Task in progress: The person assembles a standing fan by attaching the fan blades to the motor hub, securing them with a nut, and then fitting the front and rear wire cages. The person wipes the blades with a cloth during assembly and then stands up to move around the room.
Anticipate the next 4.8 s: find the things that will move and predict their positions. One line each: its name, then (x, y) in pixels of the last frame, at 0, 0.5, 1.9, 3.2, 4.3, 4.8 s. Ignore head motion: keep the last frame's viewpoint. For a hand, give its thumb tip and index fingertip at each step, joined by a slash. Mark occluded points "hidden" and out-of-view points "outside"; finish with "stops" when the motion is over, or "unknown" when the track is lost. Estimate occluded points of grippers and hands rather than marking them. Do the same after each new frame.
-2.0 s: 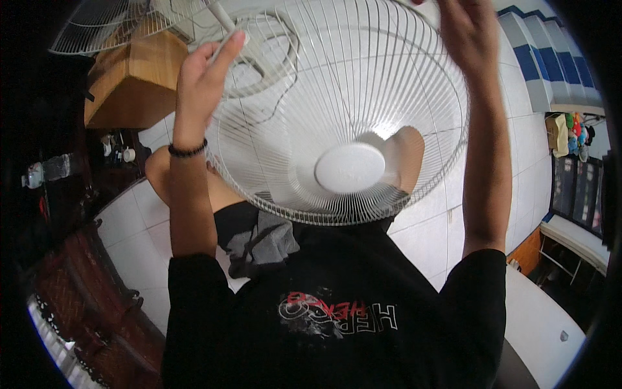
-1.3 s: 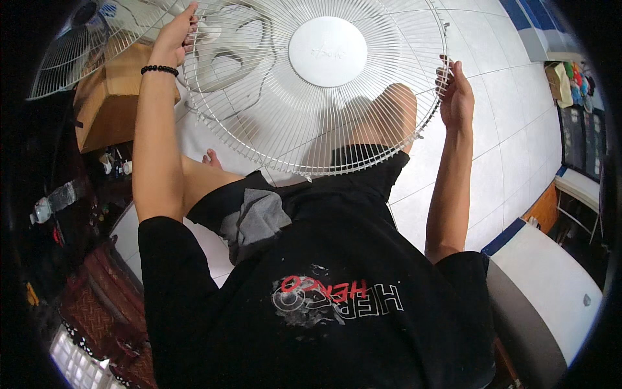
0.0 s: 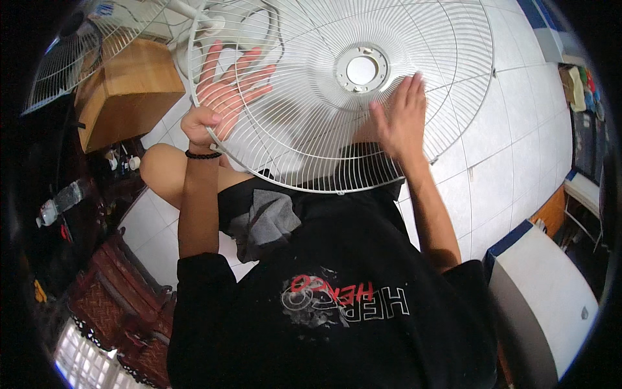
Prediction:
white wire front fan cage: (354, 68) (351, 69) (336, 81) (338, 66) (330, 67) (340, 68)
left hand: (212, 117)/(220, 64) (220, 115)/(227, 62) (224, 111)/(231, 70) (199, 139)/(205, 100) (200, 129)/(199, 75) (207, 116)/(213, 51)
right hand: (370, 103)/(406, 77) (294, 90)/(292, 77) (281, 152)/(276, 144) (414, 130)/(421, 118) (359, 81)/(361, 78) (455, 111)/(438, 104)

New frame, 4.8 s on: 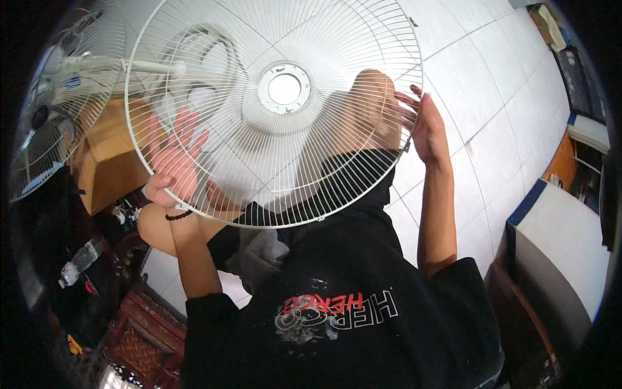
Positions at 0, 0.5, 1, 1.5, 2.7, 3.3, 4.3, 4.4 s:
white wire front fan cage: (281, 88) (308, 35) (197, 38) (76, 136) (105, 164) (111, 158) (58, 134) (54, 138)
left hand: (169, 177)/(160, 112) (128, 54)/(163, 51) (70, 166)/(76, 140) (71, 243)/(80, 229) (74, 220)/(66, 223) (70, 268)/(77, 271) (99, 248)/(85, 238) (96, 251)/(81, 241)
right hand: (426, 93)/(409, 89) (481, 12)/outside outside unknown

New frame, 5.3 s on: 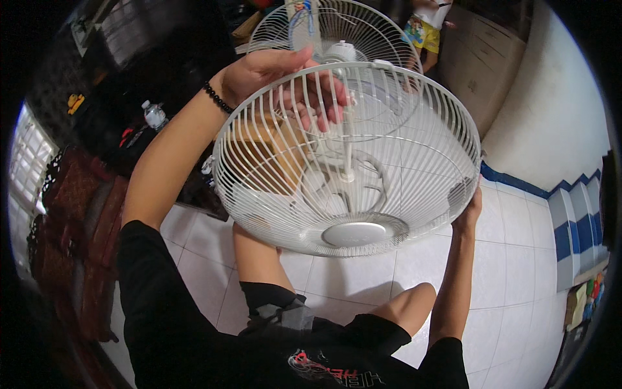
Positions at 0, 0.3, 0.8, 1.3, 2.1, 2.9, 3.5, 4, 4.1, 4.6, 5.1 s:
white wire front fan cage: (350, 170) (358, 174) (372, 177) (374, 170) (317, 74) (331, 74) (336, 78) (334, 79) (331, 82) (335, 90) (332, 80)
left hand: (305, 60)/(337, 101) (314, 101)/(309, 106) (296, 55)/(288, 68) (273, 192)/(269, 165) (246, 97)/(235, 89) (267, 101)/(255, 93) (268, 103)/(258, 96) (262, 103)/(264, 101) stops
right hand: (477, 178)/(457, 177) (474, 182)/(452, 181) (491, 192)/(475, 199) (490, 200)/(473, 185) (410, 82)/(427, 76) (422, 79)/(435, 70) (419, 78)/(433, 63) (407, 71)/(424, 46) (399, 69)/(422, 38) (392, 68)/(419, 32) (416, 40)/(417, 34)

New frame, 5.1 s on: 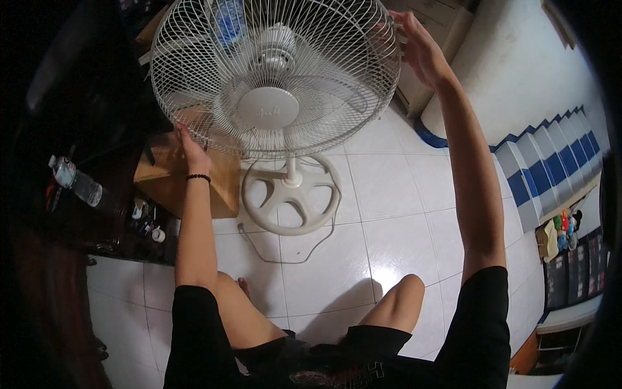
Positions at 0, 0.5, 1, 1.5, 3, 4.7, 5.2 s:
white wire front fan cage: (272, 76) (266, 81) (280, 85) (289, 83) (283, 78) (255, 113) (266, 142)
left hand: (175, 124)/(182, 117) (173, 126)/(183, 120) (178, 123)/(196, 120) (219, 127)/(202, 112) (179, 115)/(197, 101) unknown
right hand: (398, 18)/(388, 9) outside outside outside outside (395, 85)/(374, 81) (398, 87)/(379, 78)

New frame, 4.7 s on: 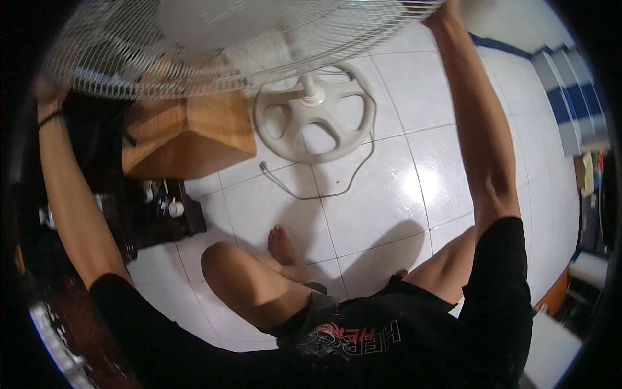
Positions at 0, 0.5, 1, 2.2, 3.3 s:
white wire front fan cage: (224, 27) (254, 60) (235, 50) stops
right hand: outside outside (371, 87)/(368, 80) unknown

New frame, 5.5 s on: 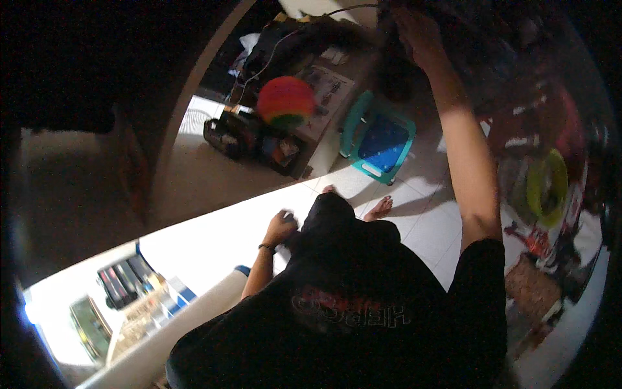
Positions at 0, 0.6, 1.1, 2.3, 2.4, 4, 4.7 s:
gray cloth: (290, 238) (349, 144) (334, 135) (339, 148) (339, 143) (352, 140) (373, 313)
gray fan power cord with plug: (326, 15) (347, 106) (362, 40) hidden hidden hidden hidden
left hand: (295, 221)/(292, 213) (334, 121)/(334, 122) (347, 87)/(312, 93) (324, 129)/(296, 132) (322, 123)/(292, 126) (339, 126)/(306, 139) (355, 309)/(348, 315)
right hand: (408, 42)/(408, 33) (359, 111)/(355, 108) (356, 4)/(341, 11) (411, 12)/(408, 10) (411, 12)/(410, 9) (382, 89)/(377, 74) (275, 154)/(267, 126)

